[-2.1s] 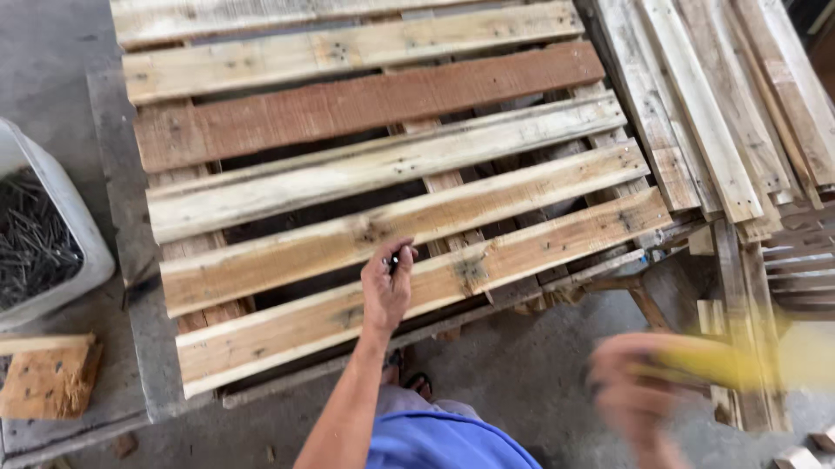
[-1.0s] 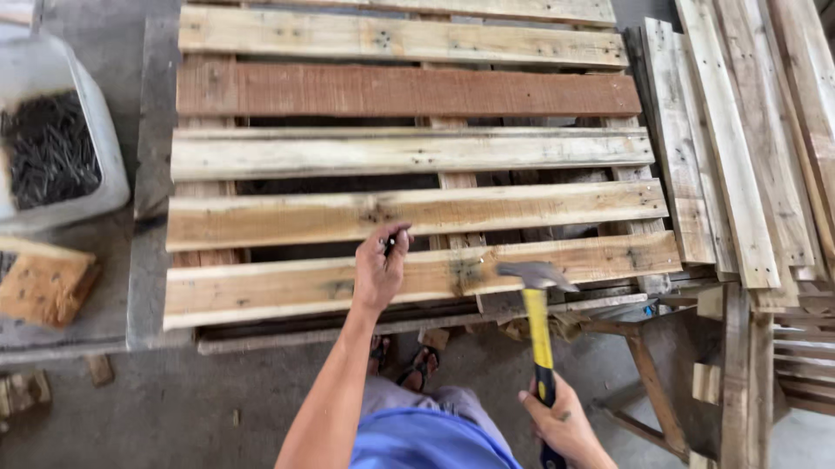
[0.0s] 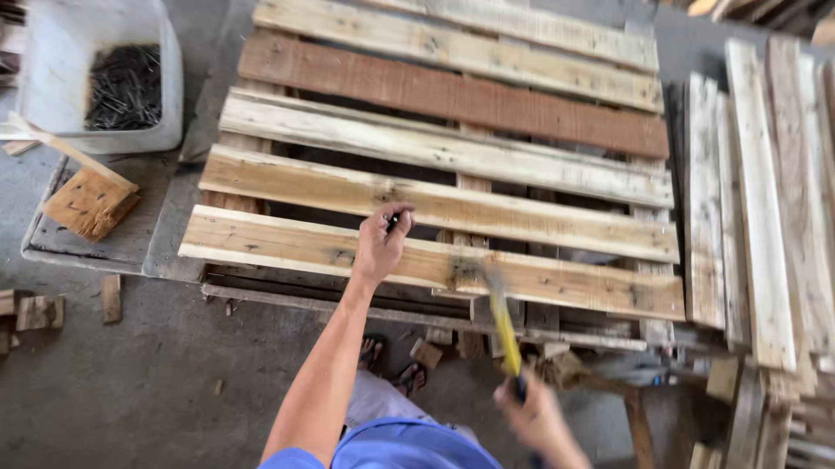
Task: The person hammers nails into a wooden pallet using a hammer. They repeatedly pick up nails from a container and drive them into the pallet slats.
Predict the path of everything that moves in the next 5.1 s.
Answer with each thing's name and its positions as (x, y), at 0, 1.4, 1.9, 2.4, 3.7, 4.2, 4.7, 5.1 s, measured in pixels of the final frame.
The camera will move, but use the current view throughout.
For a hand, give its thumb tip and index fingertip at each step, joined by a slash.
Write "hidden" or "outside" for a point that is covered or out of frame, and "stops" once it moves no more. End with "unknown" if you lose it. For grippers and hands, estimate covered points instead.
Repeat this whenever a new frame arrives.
yellow-handled claw hammer: (506, 332) (506, 360) (494, 368) (493, 373) (512, 271) (521, 265) (528, 283) (595, 287)
handful of dark nails: (393, 221) (387, 236) (405, 222) (452, 217) (460, 222) (399, 179) (399, 183) (399, 189)
left hand: (407, 214)/(411, 208) (384, 212)/(393, 211) (400, 189)/(419, 193) (471, 224)/(466, 225) (473, 228)/(469, 228) (422, 171)/(430, 183) (409, 161)/(417, 185) (407, 169)/(416, 191)
right hand: (511, 388)/(523, 386) (486, 406)/(497, 412) (472, 406)/(481, 411) (469, 408)/(478, 412) (514, 325)/(522, 325) (527, 314)/(530, 325) (531, 328)/(535, 339) (562, 331)/(567, 329)

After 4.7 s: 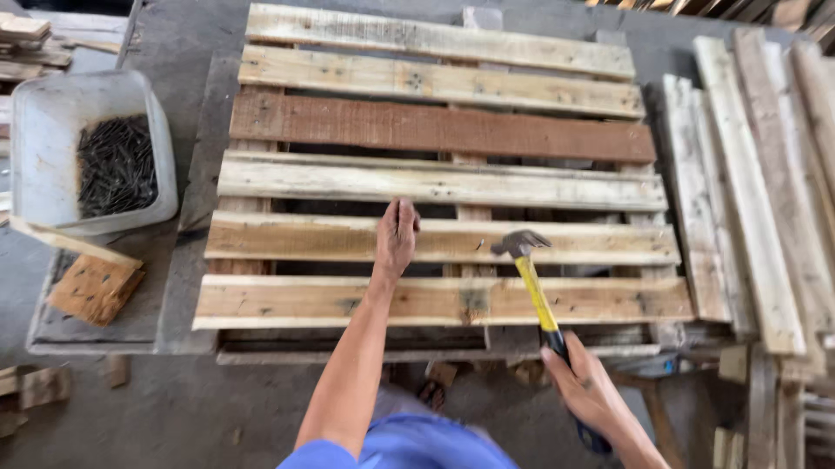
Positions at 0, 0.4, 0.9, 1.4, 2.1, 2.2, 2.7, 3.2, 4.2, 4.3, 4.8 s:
yellow-handled claw hammer: (538, 300) (606, 301) (581, 316) (556, 323) (527, 320) (524, 321) (509, 323) (502, 326) stops
handful of dark nails: (398, 218) (399, 224) (404, 224) (404, 225) (415, 244) (428, 242) (437, 223) (444, 229) (439, 234) (439, 239) (435, 231)
left hand: (406, 196)/(416, 216) (405, 204)/(416, 222) (411, 207)/(419, 224) (412, 209)/(421, 228) (407, 222)/(427, 214) (410, 223)/(435, 217) (454, 221)/(450, 235) (458, 217)/(465, 229) (446, 223)/(452, 218) (450, 227)/(452, 223) (443, 223)/(445, 213)
right hand: (546, 345)/(551, 354) (580, 350)/(584, 345) (562, 357)/(570, 347) (540, 368)/(551, 362) (505, 363)/(514, 367) (502, 363)/(511, 367) (490, 364)/(499, 370) (483, 365)/(492, 368) (479, 365)/(488, 370) stops

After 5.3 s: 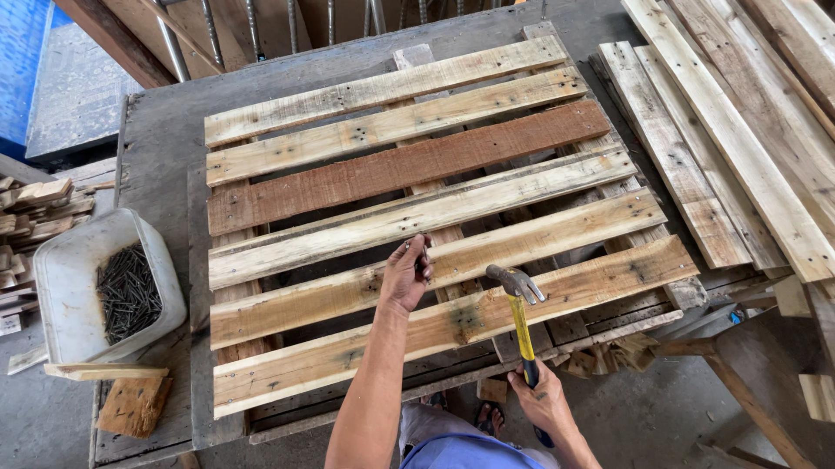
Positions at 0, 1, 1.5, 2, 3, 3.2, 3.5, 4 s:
yellow-handled claw hammer: (522, 330) (504, 280) (502, 281) (509, 283) (516, 298) (560, 246) (516, 293) (498, 278)
handful of dark nails: (420, 262) (443, 250) (447, 250) (391, 243) (398, 248) (400, 247) (396, 248) (386, 247)
single steel nail: (424, 240) (453, 243) (454, 245) (457, 249) (457, 249) (457, 249) (457, 249) hidden
left hand: (423, 239)/(429, 239) (459, 245)/(458, 240) (458, 249)/(460, 245) (396, 231)/(410, 240) (398, 231)/(410, 238) (398, 230)/(410, 240) (396, 231)/(410, 239) (368, 224)/(386, 230)
right hand: (512, 375)/(521, 379) (513, 331)/(522, 323) (518, 328)/(527, 332) (536, 327)/(545, 331) (535, 339)/(535, 331) (586, 320)/(568, 319) (535, 336)/(535, 335) (513, 320)/(519, 327)

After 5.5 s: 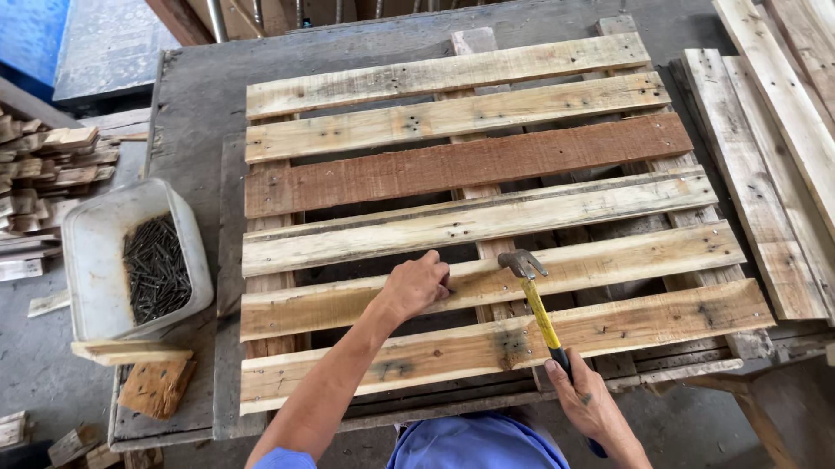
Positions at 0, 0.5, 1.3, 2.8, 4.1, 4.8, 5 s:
yellow-handled claw hammer: (541, 317) (542, 325) (556, 272) (814, 372) (580, 264) outside (651, 300)
handful of dark nails: (444, 281) (445, 238) (481, 229) (398, 209) (400, 210) stops
single steel nail: hidden (465, 228) (494, 222) stops
left hand: (448, 295)/(440, 282) (470, 238)/(470, 232) (498, 231)/(499, 225) (419, 206)/(418, 206) (422, 203)/(418, 202) (420, 211)/(418, 204) (423, 212)/(421, 207)
right hand: (549, 359)/(561, 376) (551, 371)/(552, 381) (561, 329)/(563, 315) (723, 353)/(701, 328) (588, 314)/(589, 324) (723, 318)/(710, 303) (599, 332)/(599, 328)

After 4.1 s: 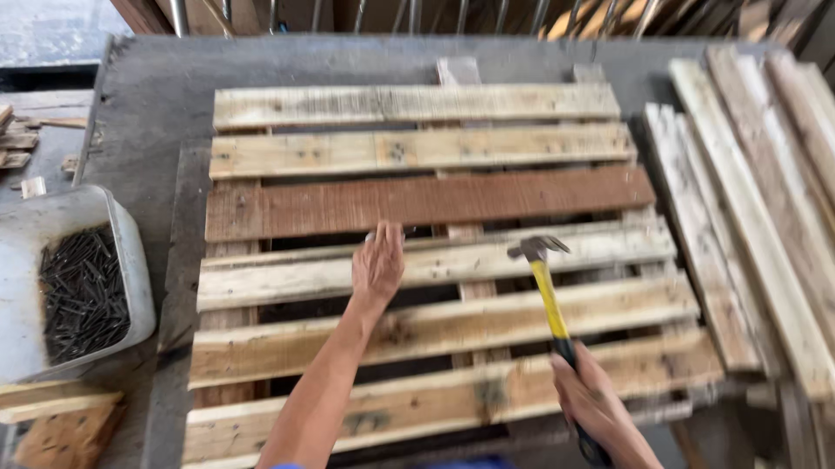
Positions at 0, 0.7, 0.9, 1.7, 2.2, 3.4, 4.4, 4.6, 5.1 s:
yellow-handled claw hammer: (549, 302) (798, 365) (618, 346) (586, 303) (560, 310) (557, 302) (540, 274) (793, 369) (765, 320)
handful of dark nails: (373, 236) (369, 237) (369, 242) (390, 244) (415, 246) (460, 243) (465, 243) (414, 222) (392, 229)
left hand: (397, 230)/(393, 228) (394, 238)/(392, 230) (397, 239)/(396, 235) (397, 237)/(390, 222) (435, 246)/(434, 238) (473, 242)/(473, 235) (475, 243)/(478, 234) (430, 221)/(433, 212) (396, 222)/(397, 205)
right hand: (555, 353)/(555, 362) (682, 368)/(670, 351) (569, 375)/(568, 370) (599, 380)/(582, 380) (574, 367)/(556, 380) (566, 361)/(544, 367) (560, 325)/(546, 339) (704, 367)/(668, 349) (685, 336)/(649, 340)

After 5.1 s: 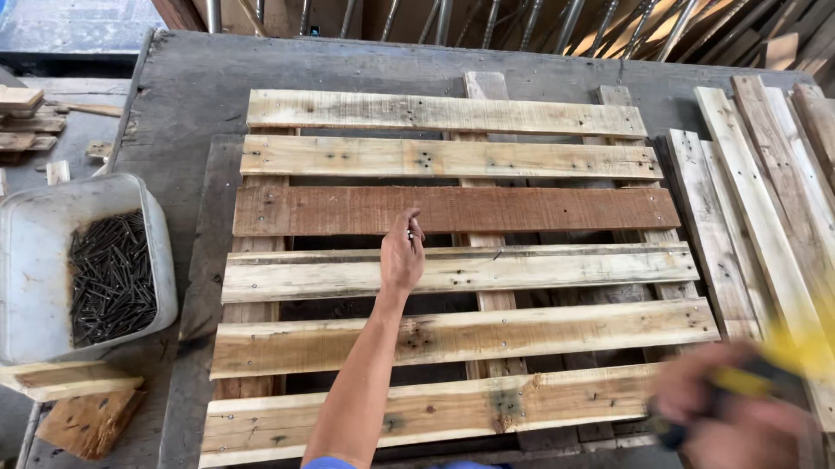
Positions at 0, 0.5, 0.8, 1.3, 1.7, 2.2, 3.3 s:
yellow-handled claw hammer: (789, 354) (780, 333) (555, 313) (541, 319) (759, 414) (817, 431) (541, 332)
right hand: (705, 364)/(667, 365) (713, 371)/(681, 373) (574, 359)/(566, 376) (562, 369)/(555, 383) (718, 371)/(691, 368) (748, 389)/(733, 394) (536, 394)/(534, 400)

